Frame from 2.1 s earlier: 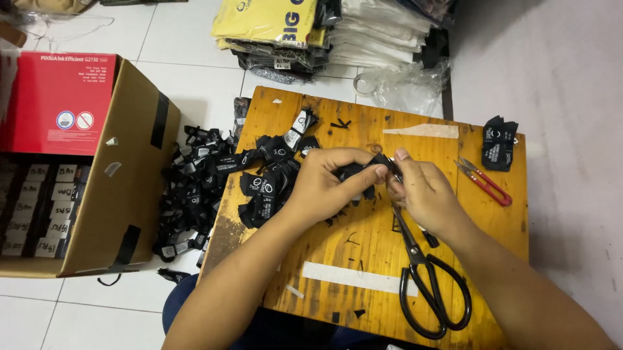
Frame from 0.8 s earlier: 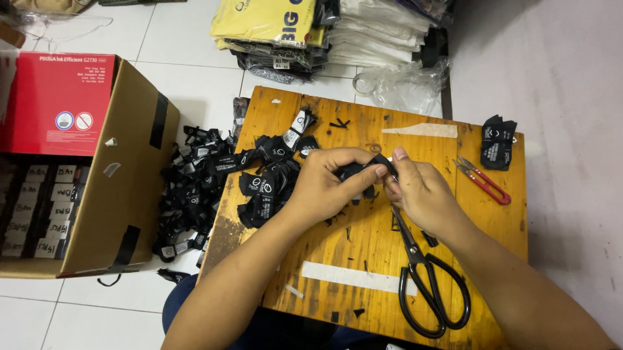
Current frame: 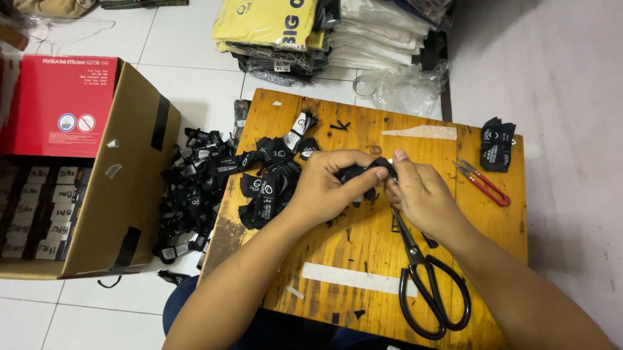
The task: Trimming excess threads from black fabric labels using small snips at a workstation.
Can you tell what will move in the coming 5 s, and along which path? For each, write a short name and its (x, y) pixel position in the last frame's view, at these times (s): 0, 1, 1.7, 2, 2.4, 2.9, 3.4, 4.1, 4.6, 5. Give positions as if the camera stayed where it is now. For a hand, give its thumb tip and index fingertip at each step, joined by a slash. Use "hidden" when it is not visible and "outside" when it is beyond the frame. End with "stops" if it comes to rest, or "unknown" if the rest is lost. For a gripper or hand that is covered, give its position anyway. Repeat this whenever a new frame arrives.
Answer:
bunch of black fabric labels: (368, 169) (368, 173) (364, 173) (357, 170) (352, 168) (363, 168) (369, 165) (371, 168) (361, 161) (356, 159)
small black thread snips: (395, 179) hidden (429, 172) (417, 184) (407, 199) (427, 169) (428, 168) (429, 171) (397, 168) (390, 171)
left hand: (384, 171)/(387, 172) (389, 174)/(390, 175) (360, 154)/(375, 160) (350, 161)/(373, 149) (355, 164)/(374, 127) (376, 169)/(382, 156) (372, 155)/(379, 142) (386, 178)/(390, 168) (379, 163)/(381, 163) (369, 159)/(375, 156)
right hand: (400, 147)/(398, 199) (398, 149)/(393, 198) (380, 179)/(384, 162) (373, 186)/(373, 179) (367, 198)/(363, 196) (376, 180)/(387, 166) (389, 164)/(392, 158) (390, 166)/(392, 164) (405, 145)/(377, 176) (401, 150)/(384, 190)

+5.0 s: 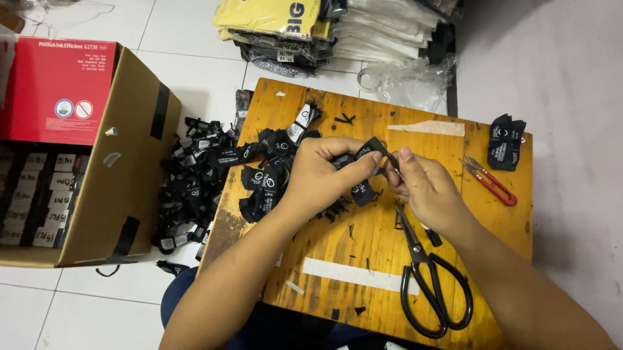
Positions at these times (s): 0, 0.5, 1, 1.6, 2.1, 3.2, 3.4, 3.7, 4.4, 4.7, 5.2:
bunch of black fabric labels: (364, 154) (365, 155) (366, 155) (366, 156) (368, 156) (373, 163) (373, 163) (373, 164) (367, 153) stops
small black thread snips: (397, 167) (396, 168) (396, 166) (396, 166) (396, 166) (440, 158) (443, 153) (431, 161) (445, 149) (430, 154) (398, 166)
left hand: (378, 154)/(384, 152) (379, 157)/(385, 155) (381, 158)/(385, 156) (380, 158)/(385, 158) (384, 159)/(387, 161) (388, 171)/(391, 172) (389, 171)/(392, 172) (388, 173)/(390, 173) (379, 157)/(383, 157) (378, 153)/(380, 153) (381, 157)/(384, 156)
right hand: (410, 146)/(390, 186) (408, 148)/(394, 188) (407, 149)/(389, 185) (407, 149)/(392, 186) (407, 146)/(390, 184) (399, 159)/(395, 149) (407, 154)/(402, 147) (406, 152)/(400, 148) (412, 147)/(407, 145) (454, 128)/(404, 155) (411, 145)/(389, 183)

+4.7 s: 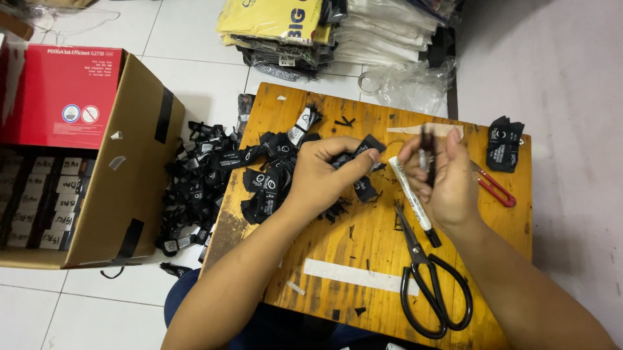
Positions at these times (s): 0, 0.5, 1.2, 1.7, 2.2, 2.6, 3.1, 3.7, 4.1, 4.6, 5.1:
small black thread snips: (427, 156) (396, 168) (393, 165) (393, 164) (395, 162) (393, 164) (392, 163) (393, 164) (392, 164) (393, 165) (393, 169)
left hand: (375, 155)/(377, 155) (378, 159)/(381, 158) (378, 160)/(380, 162) (377, 159)/(380, 163) (378, 160)/(380, 161) (379, 159)/(382, 163) (378, 160)/(380, 161) (378, 162)/(380, 166) stops
right hand: (450, 130)/(401, 157) (409, 147)/(387, 184) (407, 147)/(389, 186) (405, 147)/(390, 187) (406, 144)/(393, 186) (404, 146)/(393, 188) (403, 149)/(390, 187) stops

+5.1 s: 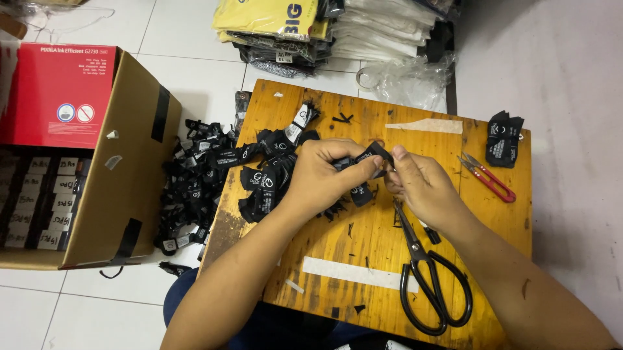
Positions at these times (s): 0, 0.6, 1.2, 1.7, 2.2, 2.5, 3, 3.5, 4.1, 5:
right hand: (401, 147)/(386, 187) (401, 147)/(387, 186) (400, 146)/(388, 187) (400, 145)/(390, 189) (399, 145)/(393, 190) stops

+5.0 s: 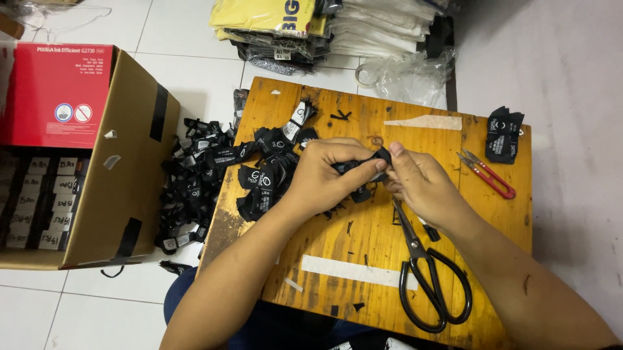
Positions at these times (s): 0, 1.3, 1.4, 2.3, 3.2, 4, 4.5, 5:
bunch of black fabric labels: (369, 159) (351, 142) (353, 141) (366, 156) (374, 150) (357, 151) (361, 158) (361, 156)
small black thread snips: hidden (414, 172) (419, 171) (431, 155) (434, 155) (391, 161) (392, 170) (390, 168)
left hand: (382, 164)/(388, 164) (356, 155)/(348, 96) (360, 152)/(359, 106) (378, 158)/(383, 151) (381, 161)/(384, 154) (370, 156)/(373, 151) (377, 167)/(379, 161) (374, 167)/(378, 161)
right hand: (395, 140)/(395, 186) (377, 170)/(376, 165) (374, 188)/(384, 174) (378, 163)/(386, 147) (391, 155)/(396, 148) (397, 141)/(381, 181) (393, 143)/(384, 185) (394, 141)/(387, 187)

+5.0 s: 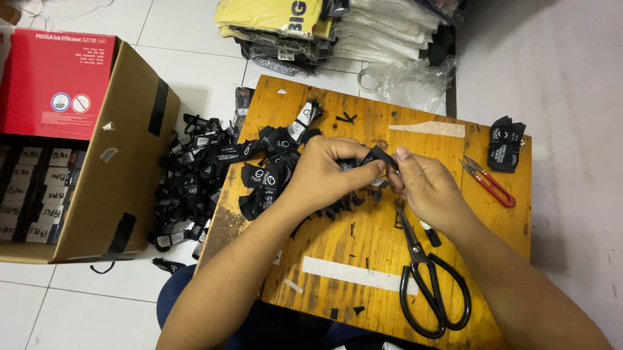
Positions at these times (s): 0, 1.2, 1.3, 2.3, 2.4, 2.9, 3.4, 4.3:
left hand: (384, 169)/(389, 164) (383, 171)/(388, 165) (383, 172)/(388, 167) (386, 174)/(392, 170) (387, 175)/(393, 171) (388, 176)/(394, 173) (389, 177)/(392, 173) (393, 181)/(394, 178)

